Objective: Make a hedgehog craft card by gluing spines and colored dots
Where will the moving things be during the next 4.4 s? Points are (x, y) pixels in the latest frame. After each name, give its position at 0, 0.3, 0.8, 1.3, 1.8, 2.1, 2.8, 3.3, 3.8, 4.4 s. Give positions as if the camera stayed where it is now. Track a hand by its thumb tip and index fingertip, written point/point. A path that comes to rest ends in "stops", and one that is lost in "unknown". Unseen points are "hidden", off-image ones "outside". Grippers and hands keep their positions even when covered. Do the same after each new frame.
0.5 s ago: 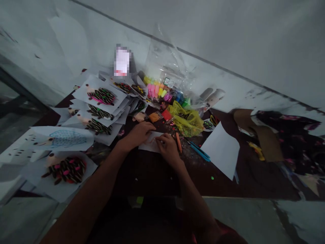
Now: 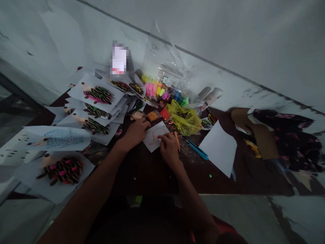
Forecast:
left hand: (145, 129)/(150, 129) (146, 131)/(153, 133) stops
right hand: (162, 140)/(155, 137) (159, 141)/(153, 137) (157, 143)/(155, 138) (158, 145)/(154, 137) (156, 147)/(152, 142) (158, 150)/(151, 143) (157, 149)/(152, 143) (158, 145)/(153, 137) (155, 149)/(151, 145) (155, 153)/(148, 145)

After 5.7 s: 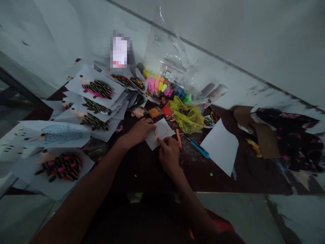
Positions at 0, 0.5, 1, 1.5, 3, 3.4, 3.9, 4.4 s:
right hand: (163, 146)/(156, 138) (160, 141)/(155, 133) (163, 138)/(157, 131) (161, 140)/(154, 133) (163, 144)/(157, 139) (162, 145)/(156, 139) (161, 143)/(153, 136) (161, 141)/(155, 134)

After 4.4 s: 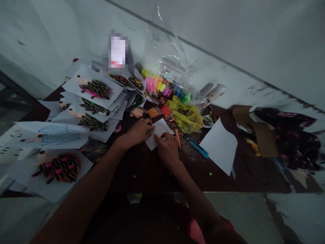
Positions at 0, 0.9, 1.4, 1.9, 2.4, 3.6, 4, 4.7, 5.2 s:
right hand: (161, 141)/(154, 134) (161, 139)/(153, 133) (159, 142)/(151, 137) (162, 141)/(154, 135) (161, 140)/(153, 134) (161, 142)/(153, 136) (159, 144)/(151, 138) (154, 148)/(148, 142) (158, 148)/(151, 140)

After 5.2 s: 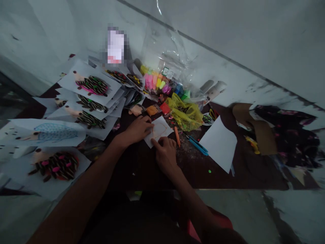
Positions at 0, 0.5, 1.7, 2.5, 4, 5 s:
small white paper card with hedgehog outline: (157, 131) (158, 132) (151, 135) stops
small strip of peach clay: (153, 134) (153, 134) (148, 141) (149, 140) hidden (146, 136)
left hand: (149, 129)/(153, 128) (147, 126)/(154, 122) (146, 125)/(146, 127) (144, 124)/(146, 128) (136, 140)/(144, 130) (139, 141)/(147, 128)
right hand: (158, 145)/(150, 138) (161, 146)/(151, 138) (151, 146)/(149, 147) (152, 141)/(152, 142) (143, 144)/(138, 137) (153, 140)/(148, 135)

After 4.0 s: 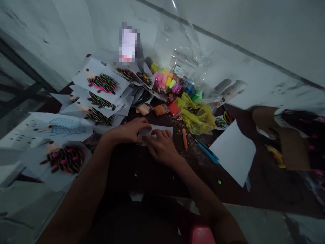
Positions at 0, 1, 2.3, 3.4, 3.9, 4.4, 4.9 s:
left hand: (141, 140)/(151, 130) (144, 141)/(153, 129) (145, 142)/(154, 129) (139, 131)/(151, 128) (140, 139)/(152, 128) stops
right hand: (148, 145)/(143, 137) (158, 142)/(154, 136) (155, 142)/(151, 136) (151, 146)/(147, 140) (149, 148)/(147, 141) (150, 148)/(147, 141) (145, 149)/(145, 139)

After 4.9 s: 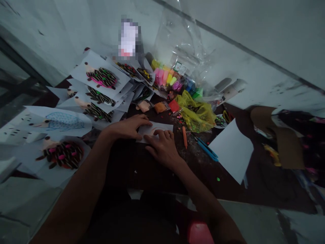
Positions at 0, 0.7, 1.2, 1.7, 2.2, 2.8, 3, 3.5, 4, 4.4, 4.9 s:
right hand: (145, 146)/(145, 136) (152, 146)/(150, 138) (151, 146)/(149, 137) (150, 145)/(149, 135) (153, 142)/(153, 133) (154, 141)/(154, 132) (154, 141)/(153, 132) (151, 144)/(150, 136) (148, 148)/(149, 139) (150, 148)/(150, 140) (154, 142)/(152, 134)

